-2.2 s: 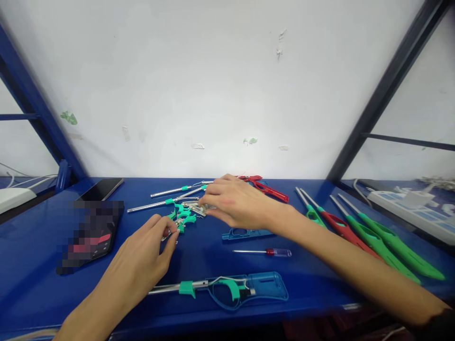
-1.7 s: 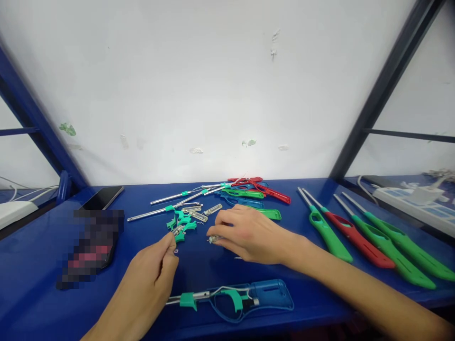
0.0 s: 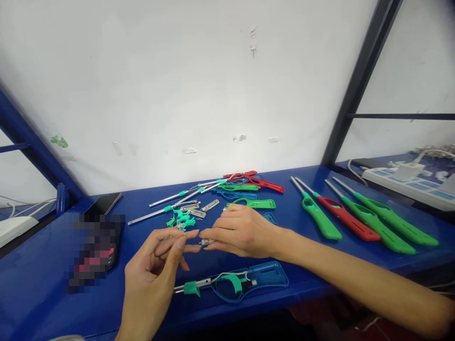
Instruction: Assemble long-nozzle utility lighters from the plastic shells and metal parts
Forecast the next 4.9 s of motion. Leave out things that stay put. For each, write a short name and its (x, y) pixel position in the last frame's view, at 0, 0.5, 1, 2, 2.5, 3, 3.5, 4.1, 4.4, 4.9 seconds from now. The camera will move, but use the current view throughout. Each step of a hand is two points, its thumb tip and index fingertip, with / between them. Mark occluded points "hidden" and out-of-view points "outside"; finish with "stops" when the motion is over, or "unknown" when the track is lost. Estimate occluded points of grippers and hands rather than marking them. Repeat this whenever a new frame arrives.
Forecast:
blue lighter body with metal nozzle and green trigger: (230, 281) (230, 281) (230, 281) (230, 281) (230, 281) (230, 281) (233, 281) (235, 276) (236, 275) (239, 272)
clear lighter gas tank: (208, 242) (207, 245) (207, 245) (206, 246) (205, 250) (224, 207) (259, 259) (261, 256) (257, 245) (259, 243)
small metal valve lever: (198, 234) (200, 244) (202, 246) (203, 250) (201, 255) (222, 211) (256, 263) (257, 260) (252, 247) (246, 246)
left hand: (188, 235)/(183, 236) (195, 242)/(195, 243) (198, 244)/(197, 249) (195, 245)/(197, 255) (194, 248)/(199, 260) (196, 246)/(201, 244) (221, 274)/(238, 266) (231, 260)/(242, 267) (230, 259)/(238, 265) (232, 257)/(239, 263)
right hand: (206, 250)/(202, 236) (205, 252)/(201, 238) (206, 248)/(203, 238) (206, 246)/(201, 240) (206, 243)/(203, 244) (221, 210)/(218, 217) (256, 274)/(251, 267) (247, 255)/(249, 262) (256, 250)/(246, 250) (253, 248)/(251, 245)

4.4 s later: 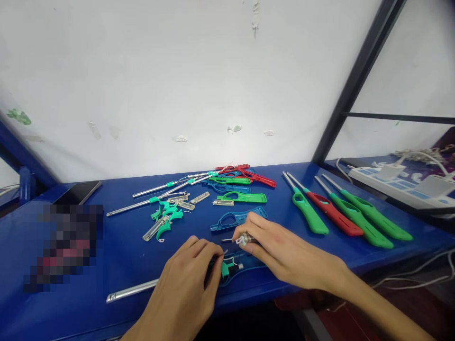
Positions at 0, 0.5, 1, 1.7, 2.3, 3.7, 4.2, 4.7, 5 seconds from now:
clear lighter gas tank: (246, 240) (248, 238) (244, 244) (243, 244) (242, 246) (239, 247) (239, 248) (242, 243) (244, 245)
small metal valve lever: (240, 242) (235, 241) (232, 248) (232, 248) (231, 249) (230, 249) (231, 250) (234, 247) (236, 250)
left hand: (218, 254)/(226, 260) (220, 252)/(226, 258) (221, 250)/(225, 258) (222, 251)/(230, 255) (221, 253)/(230, 256) (221, 252)/(231, 254) (221, 251)/(231, 254) (224, 271)/(228, 248) (222, 269)/(229, 251)
right hand: (244, 245)/(235, 245) (242, 243)/(239, 240) (239, 251)/(235, 248) (236, 247)/(233, 249) (235, 250)/(229, 249) (236, 250)/(230, 250) (236, 253)/(230, 249) (240, 242)/(233, 243) (242, 244)/(239, 249)

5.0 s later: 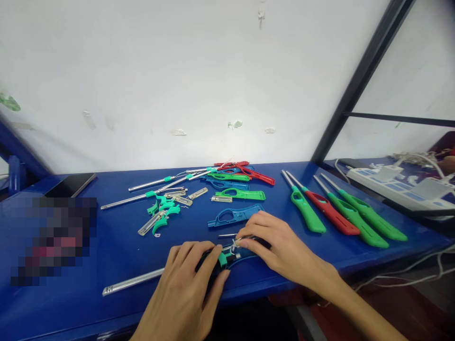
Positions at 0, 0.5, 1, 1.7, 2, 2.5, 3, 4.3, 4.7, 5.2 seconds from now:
right hand: (239, 241)/(236, 246) (238, 249)/(232, 246) (242, 247)/(229, 244) (243, 247)/(233, 248) (242, 248)/(234, 247) (243, 249)/(240, 251) (243, 251)/(240, 253) (244, 247)/(240, 250) (245, 246)/(241, 250) (250, 239)/(245, 245)

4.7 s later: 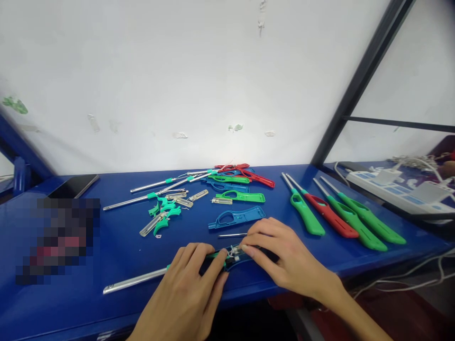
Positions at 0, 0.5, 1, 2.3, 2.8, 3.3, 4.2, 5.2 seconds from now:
blue plastic shell half: (237, 217) (237, 217) (237, 217) (237, 217) (236, 223) (243, 227) (247, 218) (246, 219)
left hand: (218, 273)/(230, 253) (213, 269)/(223, 242) (154, 219)/(153, 225) (176, 233)/(177, 238) unknown
right hand: (245, 248)/(241, 251) (250, 241)/(244, 246) (258, 228)/(247, 232) (259, 219)/(247, 206) (262, 219)/(252, 220) (268, 219)/(257, 215) (272, 221)/(262, 213) (269, 223)/(261, 215)

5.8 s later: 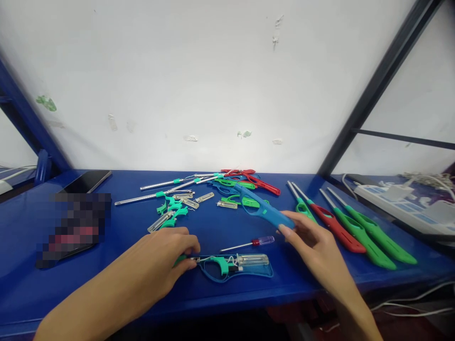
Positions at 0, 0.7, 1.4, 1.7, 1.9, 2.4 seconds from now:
blue plastic shell half: (264, 208) (243, 259) (239, 264) stops
left hand: (195, 258)/(199, 261) (199, 253)/(210, 246) (197, 261)/(210, 248) (196, 264)/(210, 251) (196, 264)/(211, 249) (180, 261)/(208, 252)
right hand: (280, 226)/(276, 216) (260, 267)/(254, 244) (258, 271)/(250, 251) (257, 268)/(248, 248) (257, 268)/(247, 248) (255, 269)/(246, 252)

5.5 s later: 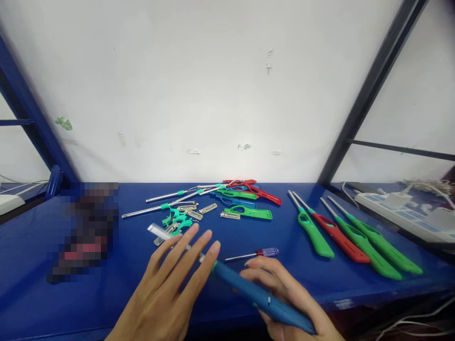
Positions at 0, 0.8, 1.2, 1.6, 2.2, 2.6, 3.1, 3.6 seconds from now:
blue lighter body with metal nozzle and green trigger: (229, 277) (251, 247) (250, 247) (250, 247) (224, 287) (219, 276) (215, 272) (212, 274)
blue plastic shell half: (259, 296) (274, 268) (272, 268) (273, 268) (250, 293) (240, 283) (234, 288) (230, 285)
left hand: (188, 273)/(217, 253) (187, 286)/(213, 276) (188, 286)/(213, 280) (190, 286)/(213, 279) (190, 295)/(215, 277) (193, 277)/(212, 261) (194, 285)/(206, 276) (192, 285)/(208, 276)
right hand: (265, 318)/(250, 264) (265, 277)/(265, 242) (265, 279)/(271, 268) (264, 282)/(265, 252) (250, 301)/(245, 279) (252, 293)/(243, 273) (247, 291)/(240, 273) (265, 253)/(259, 243)

